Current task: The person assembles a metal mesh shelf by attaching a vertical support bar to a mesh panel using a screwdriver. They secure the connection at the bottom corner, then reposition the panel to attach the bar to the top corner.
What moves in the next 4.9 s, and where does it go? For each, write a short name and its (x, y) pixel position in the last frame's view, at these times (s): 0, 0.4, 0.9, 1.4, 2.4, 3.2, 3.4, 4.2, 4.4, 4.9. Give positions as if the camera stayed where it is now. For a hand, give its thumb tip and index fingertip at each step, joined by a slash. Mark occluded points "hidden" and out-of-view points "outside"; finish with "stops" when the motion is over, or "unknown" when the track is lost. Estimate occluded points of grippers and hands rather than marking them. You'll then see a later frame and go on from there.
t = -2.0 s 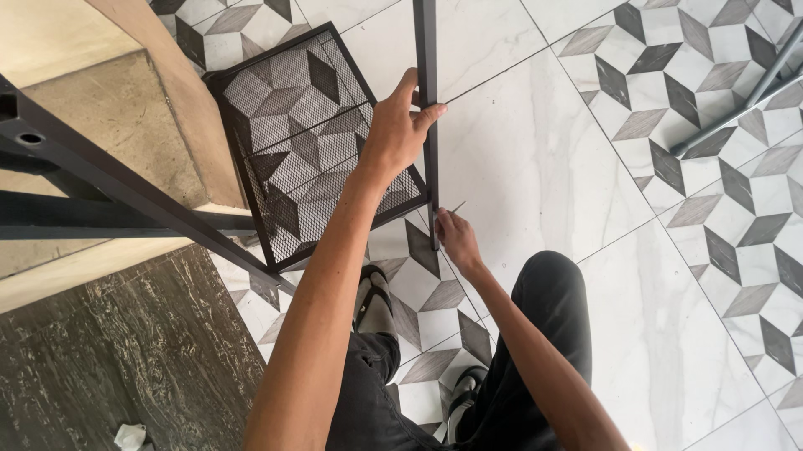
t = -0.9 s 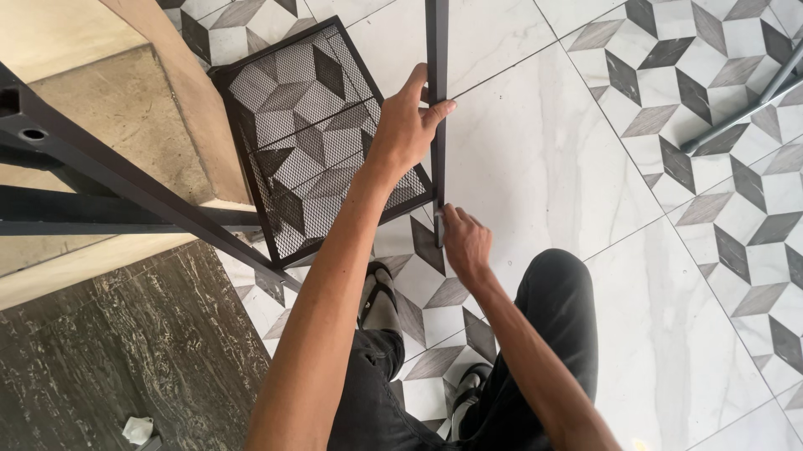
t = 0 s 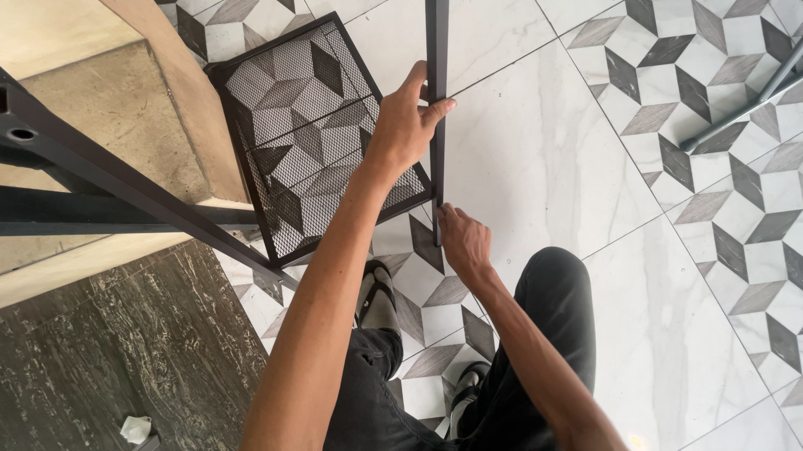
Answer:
small silver hex key: hidden (457, 214) (454, 212) (450, 211) (442, 210) (441, 223) (442, 218) (445, 225) stops
right hand: (440, 211)/(447, 219) (450, 205)/(441, 224) (442, 211)/(448, 221) (443, 210)/(438, 228) (445, 217)/(448, 223) (446, 227)/(444, 250) (450, 221)/(451, 244) (452, 220)/(453, 244) (454, 222)/(454, 238) (447, 225)/(450, 240)

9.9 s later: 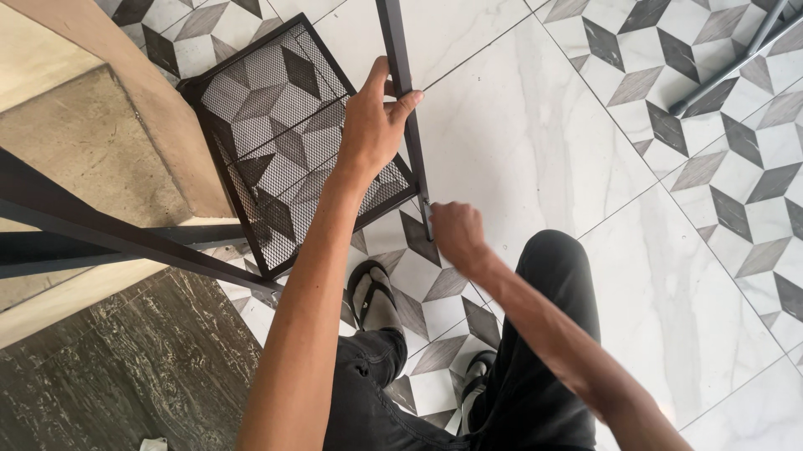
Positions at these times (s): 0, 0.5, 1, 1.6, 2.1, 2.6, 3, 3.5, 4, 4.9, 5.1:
right hand: (433, 221)/(438, 222) (430, 203)/(425, 226) (416, 212)/(430, 232) (435, 206)/(430, 232) (439, 203)/(433, 227) (437, 206)/(437, 225) (430, 212)/(439, 217) (435, 207)/(430, 220) (437, 208)/(429, 220) (431, 211)/(435, 220) (435, 206)/(432, 226)

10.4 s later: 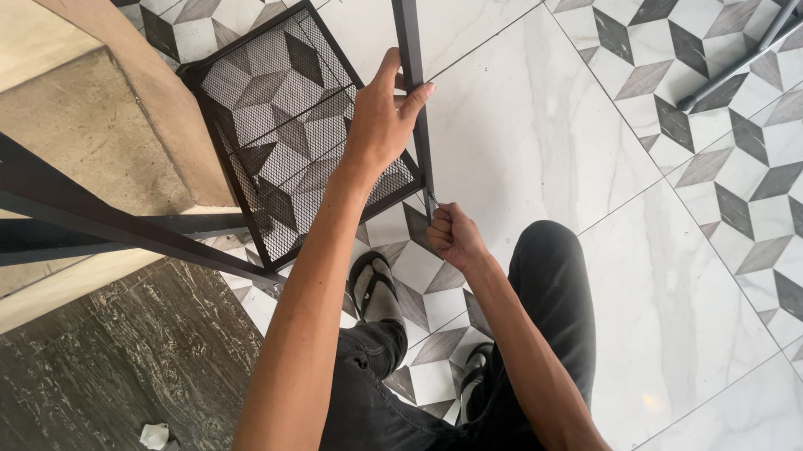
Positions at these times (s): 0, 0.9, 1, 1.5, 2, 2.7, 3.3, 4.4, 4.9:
right hand: (442, 203)/(454, 221) (439, 202)/(449, 219) (439, 201)/(445, 218) (441, 206)/(438, 226) (444, 205)/(455, 225) (454, 202)/(455, 222) (442, 210)/(448, 214) (448, 202)/(442, 229) (439, 209)/(447, 223)

